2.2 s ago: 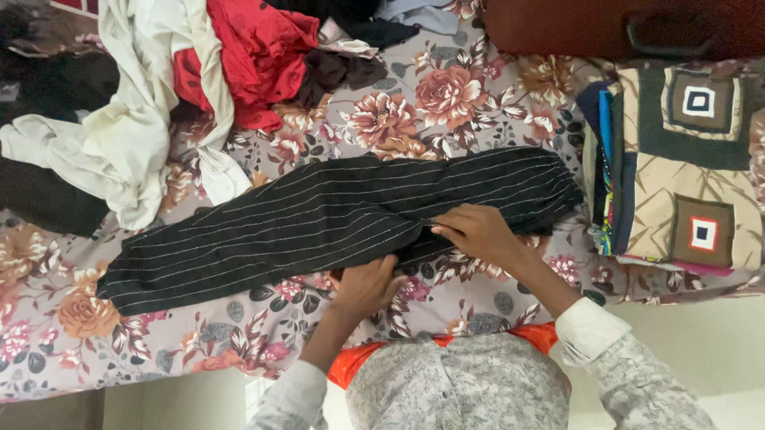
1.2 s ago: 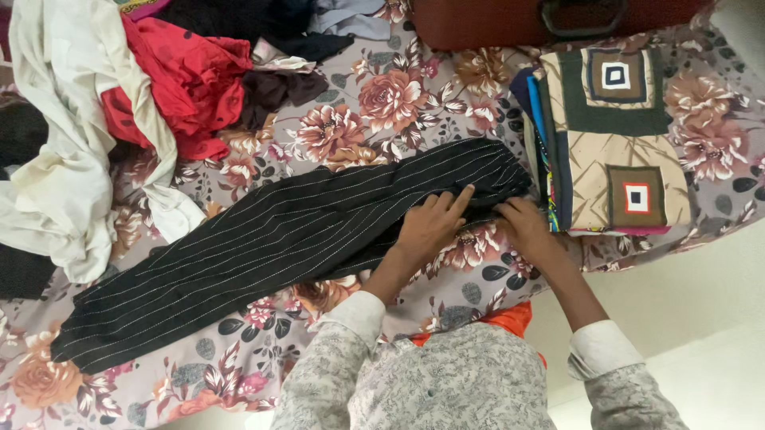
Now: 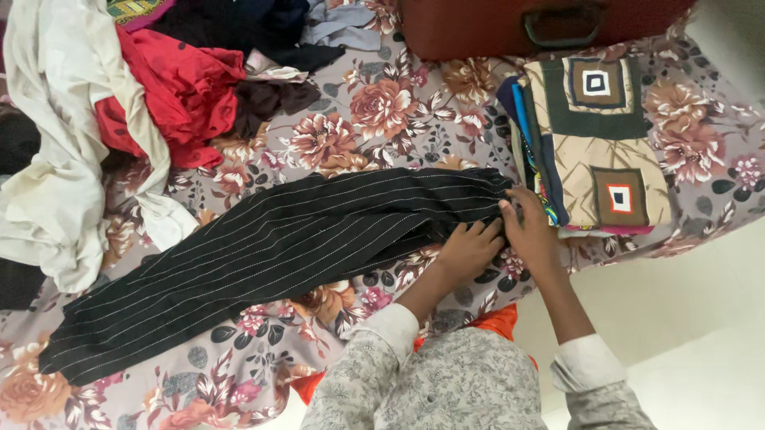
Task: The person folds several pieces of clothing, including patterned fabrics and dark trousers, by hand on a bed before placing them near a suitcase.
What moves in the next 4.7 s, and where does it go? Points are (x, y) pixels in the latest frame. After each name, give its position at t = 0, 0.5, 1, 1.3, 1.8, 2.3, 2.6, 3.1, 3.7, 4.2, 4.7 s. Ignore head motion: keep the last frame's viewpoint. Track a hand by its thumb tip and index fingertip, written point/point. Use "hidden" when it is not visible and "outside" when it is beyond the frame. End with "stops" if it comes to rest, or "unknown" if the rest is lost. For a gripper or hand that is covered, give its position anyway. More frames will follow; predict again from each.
black pinstriped trousers: (289, 236) (286, 237) (289, 236) (291, 240) (291, 238) (291, 238) (291, 238) (291, 238) (277, 249) (285, 252) (285, 251)
left hand: (485, 258)/(497, 241) (488, 255)/(491, 242) (423, 246)/(415, 210) (427, 279)/(421, 272) (380, 250)/(359, 211) (283, 295)/(281, 273) (272, 299)/(244, 271) (202, 328)/(189, 326) (19, 357)/(25, 342) (67, 361)/(39, 373) (72, 339)/(72, 349)
right hand: (503, 208)/(513, 190) (477, 181)/(498, 155) (493, 171)/(486, 157) (490, 164)/(484, 155) (418, 204)/(430, 168) (438, 196)/(450, 159) (449, 200)/(456, 160) (455, 201)/(457, 166) stops

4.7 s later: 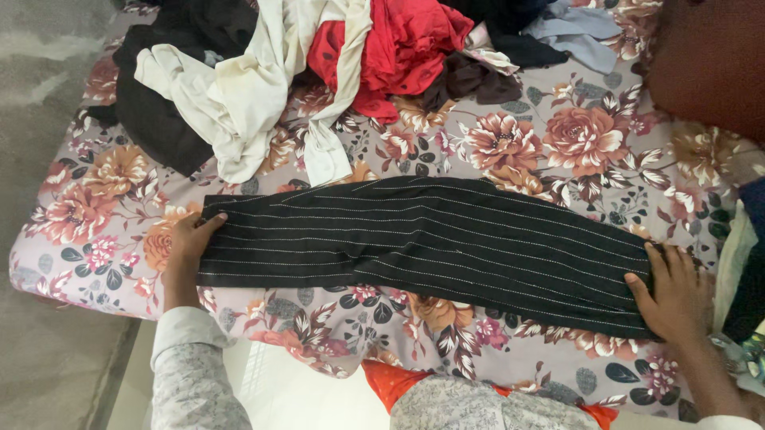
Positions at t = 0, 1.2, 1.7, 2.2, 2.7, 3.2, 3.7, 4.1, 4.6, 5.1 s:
black pinstriped trousers: (426, 236) (428, 240) (437, 240) (433, 231) (430, 229) (444, 239) (435, 235) (444, 242) (443, 238) (426, 238)
left hand: (222, 219)/(216, 226) (205, 194)/(196, 186) (472, 247)/(468, 205) (518, 249)/(510, 208) (523, 252)/(512, 210) (523, 260)/(511, 212) (482, 233)/(480, 218) (231, 237)/(192, 242) (227, 220)/(221, 214) (180, 187)/(166, 163)
right hand: (629, 278)/(652, 244) (622, 278)/(650, 244) (662, 270)/(717, 264) (674, 271)/(696, 267) (678, 275)/(677, 267) (708, 259)/(689, 252) (687, 236)/(701, 217) (581, 246)/(618, 215) (388, 211)/(418, 180) (437, 201)/(422, 179)

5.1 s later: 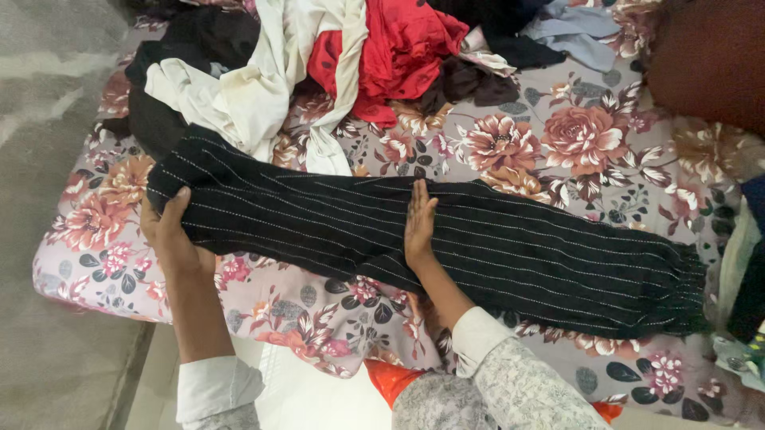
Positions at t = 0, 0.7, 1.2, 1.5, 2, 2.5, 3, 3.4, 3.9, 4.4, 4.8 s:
black pinstriped trousers: (424, 239) (526, 240) (540, 254) (539, 254) (534, 257) (535, 259) (541, 259) stops
left hand: (185, 191)/(172, 169) (534, 171)/(509, 160) (590, 277)/(590, 251) (548, 320)/(550, 274) (424, 260)/(425, 243) (420, 282)/(413, 264) (411, 298)/(405, 285) (431, 308)/(425, 296) (420, 302)/(416, 291) (411, 292)/(406, 286) (423, 271)/(396, 257)
right hand: (436, 204)/(421, 182) (527, 192)/(485, 161) (616, 209)/(575, 196) (574, 228)/(573, 204) (489, 232)/(489, 207) (489, 229)/(486, 225) (437, 296)/(431, 252) (404, 249)/(411, 238) (423, 214)/(418, 212) (403, 225)/(393, 208) (402, 213)/(393, 205)

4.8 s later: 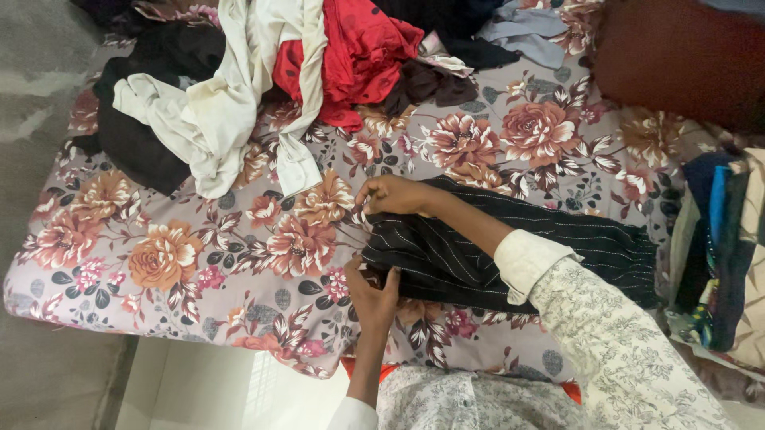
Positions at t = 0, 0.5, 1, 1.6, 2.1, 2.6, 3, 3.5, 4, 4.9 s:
black pinstriped trousers: (507, 247) (497, 252) (495, 253) (497, 249) (495, 246) (496, 256) (492, 251) (486, 250) (492, 246) (468, 239)
left hand: (393, 267)/(366, 256) (381, 284)/(361, 289) (373, 291)/(366, 279) (383, 276)/(367, 260) (382, 298)/(369, 292) (363, 316)/(360, 308) (390, 244)/(386, 233) (380, 210)/(374, 205) (468, 256)/(470, 213) (465, 240)/(472, 214)
right hand: (370, 212)/(361, 206) (401, 236)/(389, 218) (382, 175)/(376, 170) (431, 303)/(421, 270) (459, 288)/(457, 278) (498, 248)/(508, 221) (518, 219)/(524, 217) (531, 218)/(534, 192) (562, 221)/(588, 205) (543, 221)/(575, 176)

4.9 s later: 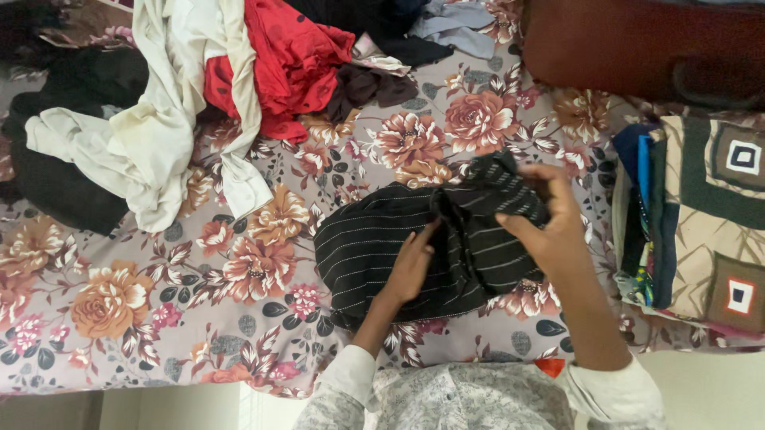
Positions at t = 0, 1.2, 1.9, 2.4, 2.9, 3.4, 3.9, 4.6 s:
black pinstriped trousers: (435, 244) (363, 262) (375, 251) (373, 250) (376, 248) (373, 249) (377, 254) (381, 256)
left hand: (432, 245)/(437, 217) (274, 230)/(291, 221) (415, 297)/(409, 272) (413, 322)/(415, 310) (433, 250)/(431, 250) (416, 300)/(412, 289) (371, 327)/(366, 312) (331, 264)/(326, 253)
right hand: (500, 219)/(523, 172) (398, 233)/(402, 213) (429, 209)/(435, 206) (410, 184)/(418, 184) (419, 182)/(427, 185) (414, 178)/(424, 180) (415, 183)/(429, 180) (368, 232)/(370, 221)

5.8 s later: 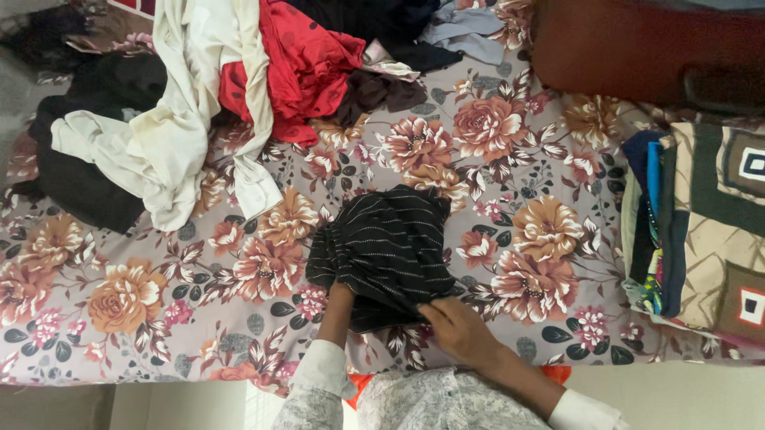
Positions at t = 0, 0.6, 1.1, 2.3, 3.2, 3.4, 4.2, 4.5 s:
black pinstriped trousers: (382, 256) (381, 255) (379, 264) (380, 262) (382, 266) (381, 271) (466, 248) (570, 290)
left hand: (370, 249)/(361, 228) (316, 278)/(324, 260) (405, 296)/(383, 235) (433, 348)/(434, 314) (368, 280)/(333, 260) (391, 327)/(347, 321) (433, 272)/(452, 260) (518, 280)/(510, 258)
right hand: (436, 328)/(422, 307) (420, 237)/(424, 215) (414, 191)/(426, 191) (423, 171)/(423, 172) (381, 238)/(381, 191) (391, 241)/(395, 210) (518, 222)/(499, 207) (645, 274)/(636, 249)

